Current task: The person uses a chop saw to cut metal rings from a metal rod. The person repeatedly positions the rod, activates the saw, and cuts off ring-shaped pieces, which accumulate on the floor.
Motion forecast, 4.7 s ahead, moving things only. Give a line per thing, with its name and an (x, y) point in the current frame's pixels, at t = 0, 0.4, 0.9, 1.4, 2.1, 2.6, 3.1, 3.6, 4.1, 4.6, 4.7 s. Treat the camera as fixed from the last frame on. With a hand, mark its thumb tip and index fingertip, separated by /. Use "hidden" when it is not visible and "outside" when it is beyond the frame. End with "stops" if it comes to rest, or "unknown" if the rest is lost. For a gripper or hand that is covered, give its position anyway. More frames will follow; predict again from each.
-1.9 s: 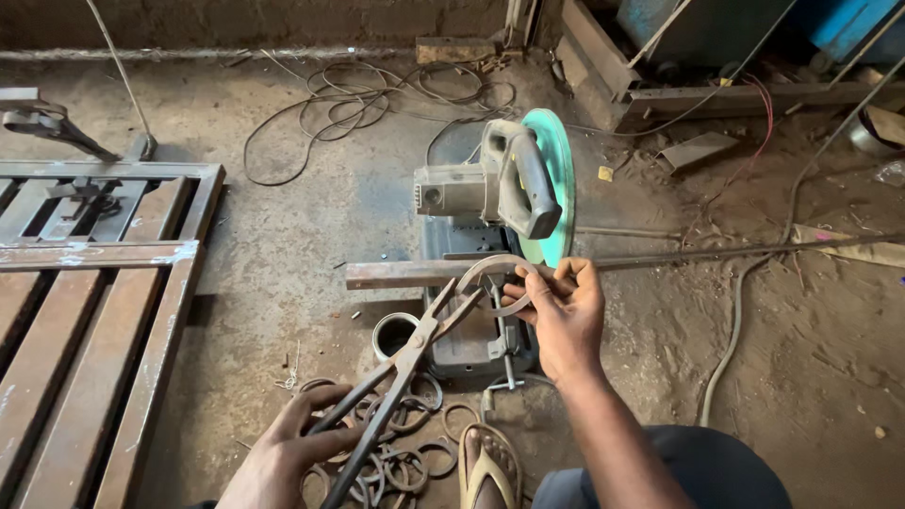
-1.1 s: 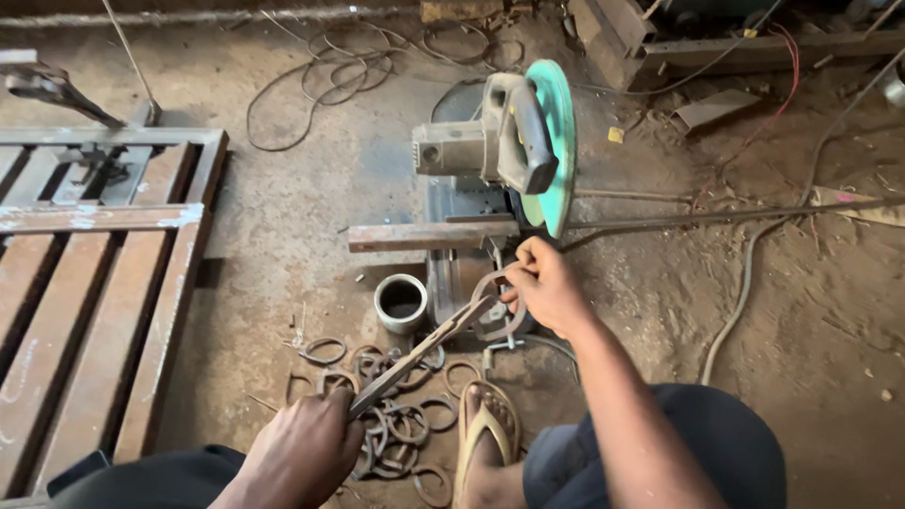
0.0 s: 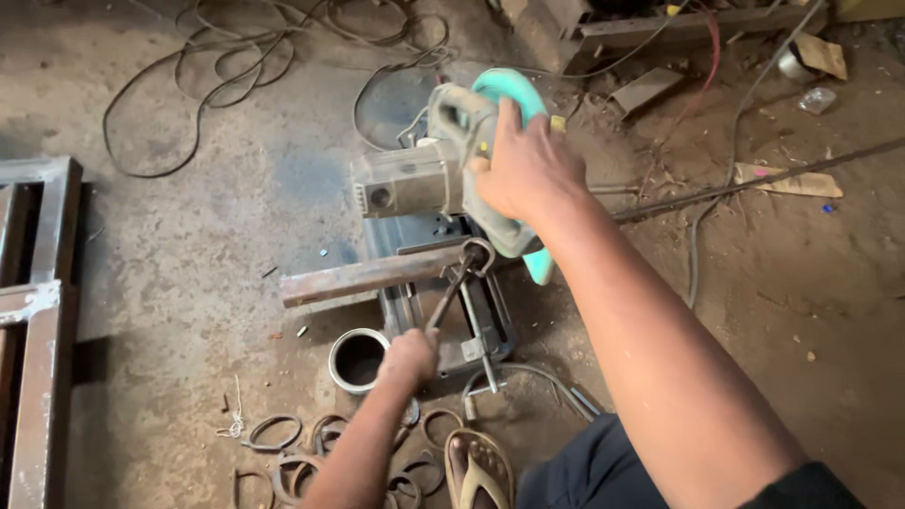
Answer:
long metal tongs: (441, 308) (455, 306) (446, 303) (421, 284) (419, 263) (410, 316) (410, 346) (427, 342) (447, 304) (427, 292) (431, 290)
bent metal ring: (477, 256) (481, 253) (478, 258) (474, 257) (473, 238) (469, 275) (475, 305) (475, 279) (473, 255) (466, 242) (466, 237)
left hand: (437, 331)/(423, 348) (456, 325)/(447, 341) (442, 319)/(432, 334) (416, 290)/(396, 300) (411, 267)/(395, 275) (386, 332)/(382, 333) (391, 387)/(380, 363) (413, 384)/(402, 361) (426, 335)/(428, 316) (405, 317)/(411, 307) (410, 316)/(416, 303)
right hand: (480, 163)/(515, 99) (504, 181)/(523, 109) (509, 188)/(530, 116) (508, 185)/(528, 115) (509, 190)/(528, 121) (506, 177)/(522, 110) (506, 179)/(523, 110) (506, 179)/(522, 110) (509, 176)/(526, 107) (508, 197)/(528, 131) (503, 209)/(525, 143)

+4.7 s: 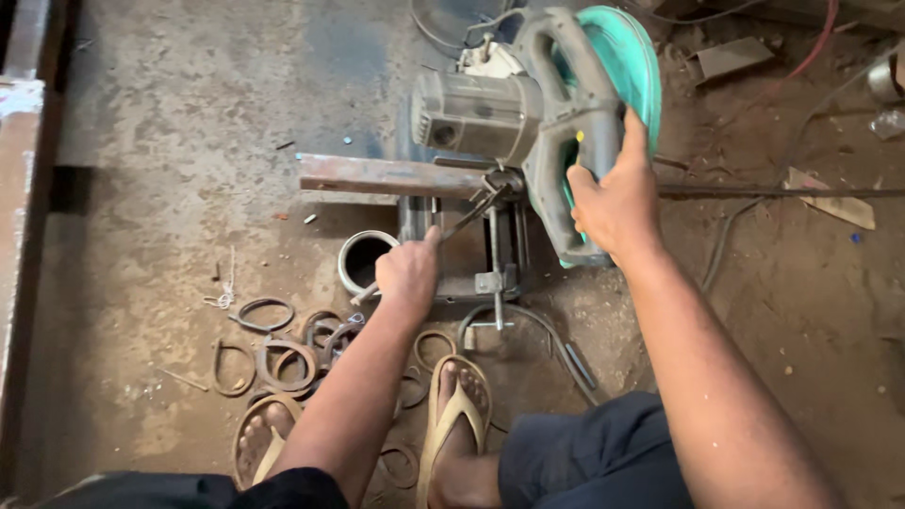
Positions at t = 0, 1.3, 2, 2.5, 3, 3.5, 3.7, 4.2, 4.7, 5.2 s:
long metal tongs: (450, 230) (431, 291) (440, 279) (451, 268) (439, 265) (454, 267) (459, 264) (456, 268) (472, 262) (470, 265)
bent metal ring: (503, 184) (493, 238) (505, 233) (505, 228) (515, 232) (522, 231) (527, 226) (522, 237) (529, 231) (524, 227)
chop saw with green guard: (540, 127) (512, 107) (512, 107) (512, 107) (512, 107) (531, 105) (542, 105) (539, 138) (554, 134) (552, 130)
left hand: (420, 251)/(429, 239) (403, 336)/(403, 308) (423, 298)/(407, 293) (436, 286)/(404, 291) (434, 273)/(401, 284) (446, 281)/(418, 292) (453, 277)/(425, 290) (453, 278)/(429, 287) (466, 275)/(450, 283) (468, 277)/(453, 288)
right hand: (575, 173)/(626, 101) (493, 262)/(491, 260) (495, 254)/(489, 252) (497, 249)/(495, 245) (794, 205)/(800, 207) (605, 92)/(645, 52) (606, 105)/(652, 69) (572, 184)/(607, 142) (582, 206)/(624, 152) (578, 195)/(614, 147)

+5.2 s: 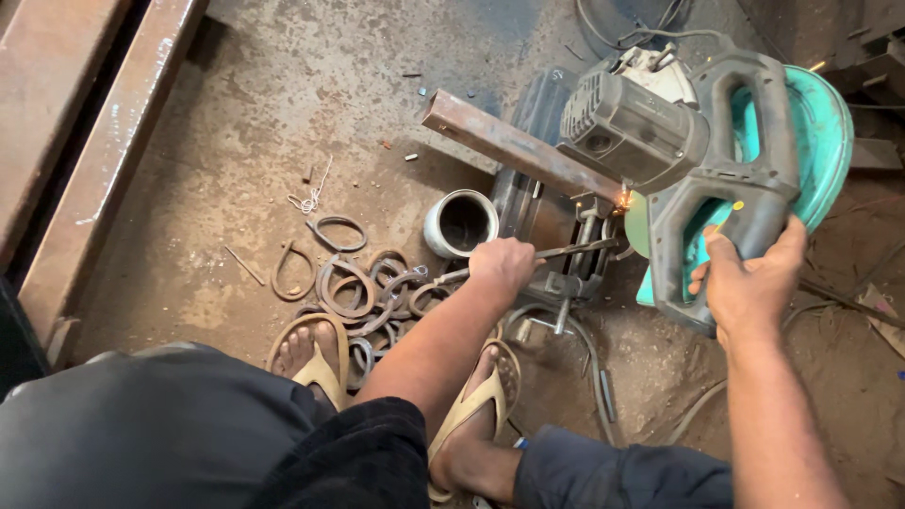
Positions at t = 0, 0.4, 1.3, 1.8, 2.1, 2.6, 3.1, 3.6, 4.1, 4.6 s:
long metal tongs: (549, 253) (549, 250) (552, 255) (553, 253) (553, 254) (556, 256) (555, 255) (551, 250) (550, 248) (555, 233)
bent metal ring: (619, 240) (620, 231) (627, 237) (622, 237) (623, 234) (628, 234) (620, 235) (621, 230) (634, 221) (635, 210)
chop saw with green guard: (690, 161) (711, 148) (689, 163) (691, 161) (686, 159) (687, 166) (694, 161) (693, 155) (716, 120) (714, 126)
left hand: (543, 264)/(521, 267) (539, 266)/(520, 269) (544, 269)/(522, 271) (535, 267)/(524, 269) (547, 270)/(524, 269) (546, 270)/(525, 272) (536, 266)/(527, 271) (527, 263)/(525, 268) (540, 265)/(515, 265) (548, 249)/(521, 247)
right hand: (710, 235)/(766, 205) (741, 212)/(784, 188) (714, 234)/(766, 203) (712, 236)/(759, 207) (710, 235)/(752, 212) (707, 240)/(751, 213) (713, 236)/(755, 210) (716, 225)/(761, 200) (797, 156)/(826, 126) (799, 161)/(828, 139)

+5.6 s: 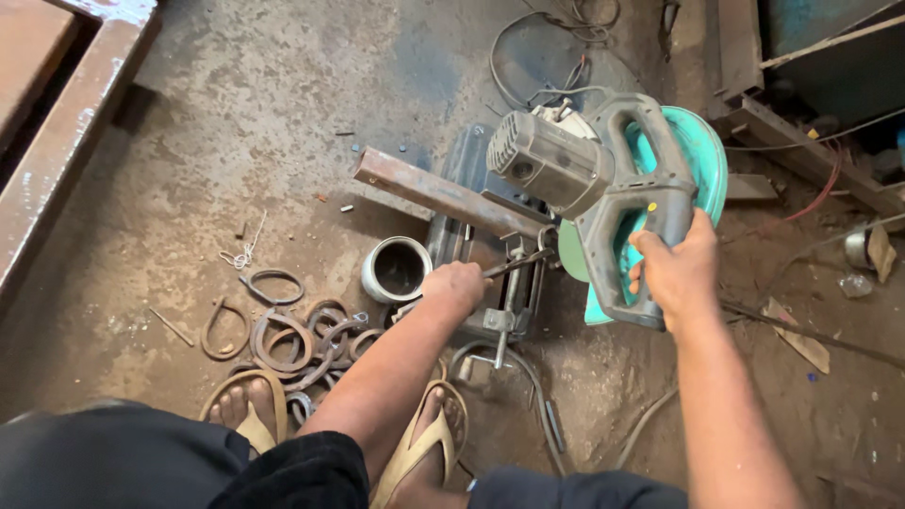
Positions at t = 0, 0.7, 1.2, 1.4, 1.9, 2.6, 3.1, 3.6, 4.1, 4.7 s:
long metal tongs: (498, 270) (454, 275) (417, 280) (444, 292) (442, 307) (463, 291) (498, 301) (529, 313) (525, 320) (541, 309)
bent metal ring: (552, 246) (523, 249) (499, 251) (528, 270) (499, 274) (522, 250) (524, 246) (530, 247) (532, 253) (541, 243)
chop saw with green guard: (601, 187) (587, 150) (577, 124) (596, 150) (602, 162) (607, 165) (620, 167) (618, 166) (620, 163) (606, 157)
left hand: (490, 281)/(472, 281) (421, 286)/(409, 284) (407, 302)/(386, 296) (434, 322)/(410, 297) (418, 337)/(414, 309) (444, 312)/(421, 316) (477, 342)/(464, 327) (533, 364)/(520, 349) (522, 375)/(513, 356) (539, 362)/(529, 345)

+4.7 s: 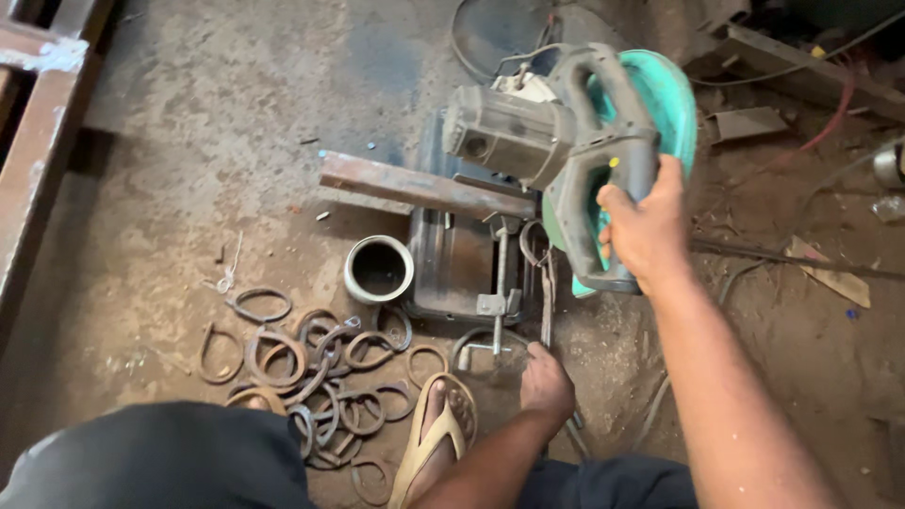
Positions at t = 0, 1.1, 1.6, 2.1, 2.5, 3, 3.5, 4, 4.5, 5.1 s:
long metal tongs: (547, 314) (515, 391) (536, 412) (476, 407) (463, 394) (448, 302) (454, 303) (284, 267) (324, 254) (391, 300)
bent metal ring: (536, 243) (578, 334) (626, 358) (569, 364) (537, 359) (522, 294) (527, 286) (390, 228) (420, 212) (478, 288)
chop saw with green guard: (566, 153) (572, 174) stops
open metal can: (379, 269) (379, 269) (379, 269) (379, 269) (379, 269) (379, 269) (379, 269) (365, 296) (434, 362) (550, 426)
left hand: (554, 372)/(541, 356) (487, 433)/(477, 409) (487, 453)/(510, 402) (424, 447)/(454, 389) (438, 428)/(415, 399) (439, 318)/(393, 327) (442, 317)/(402, 322) (282, 286)/(259, 271) (319, 280)/(301, 268) (365, 322)/(352, 304)
right hand: (600, 190)/(632, 161) (747, 348)/(764, 356) (624, 353)/(614, 352) (573, 353)/(559, 351) (542, 344)/(531, 341) (646, 338)/(646, 338) (662, 408)/(683, 402) (330, 335)/(382, 257) (426, 396)/(467, 318) (525, 448)/(565, 387)

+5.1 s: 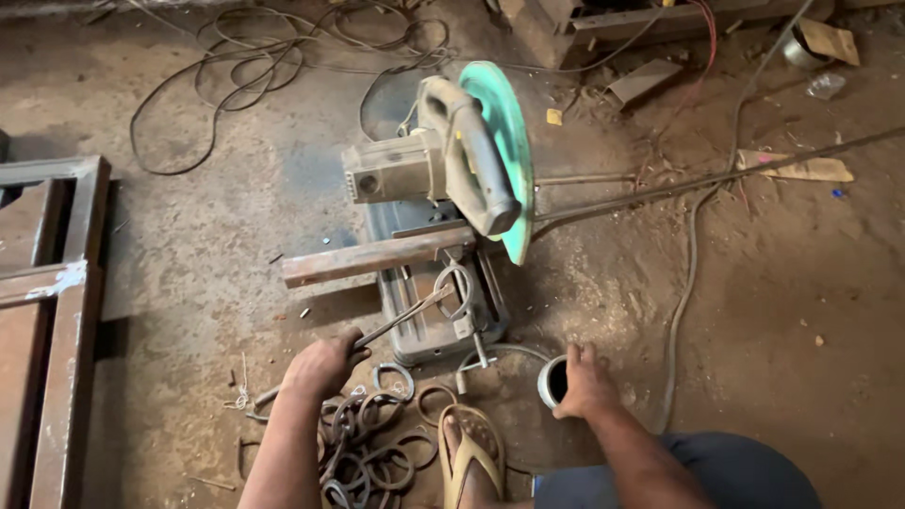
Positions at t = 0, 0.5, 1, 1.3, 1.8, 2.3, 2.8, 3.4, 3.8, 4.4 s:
long metal tongs: (385, 328) (426, 325) (427, 300) (437, 286) (457, 289) (469, 281) (473, 267) (472, 272) (476, 272) (479, 277)
bent metal ring: (452, 291) (506, 295) (496, 279) (491, 255) (498, 258) (498, 250) (496, 230) (489, 231) (494, 230) (495, 236)
chop saw with green guard: (443, 170) (443, 170) (443, 170) (443, 170) (461, 155) (463, 159) (458, 159) (454, 160) (453, 163) (461, 163)
open metal can: (560, 383) (566, 361) stops
left hand: (368, 352)/(356, 343) (406, 343)/(399, 333) (425, 312)/(398, 310) (442, 296)/(412, 305) (455, 296)/(427, 316) (461, 287)/(444, 310) (466, 280)/(457, 306) (471, 281)/(465, 306) stops
right hand: (557, 416)/(572, 349) (513, 313)/(512, 314) (507, 292)/(514, 283) (581, 251)/(582, 257) (492, 140)/(523, 99) (498, 175)/(513, 135) (504, 199)/(515, 168) (509, 198)/(519, 159) (507, 198)/(518, 158) (511, 200)/(520, 166)

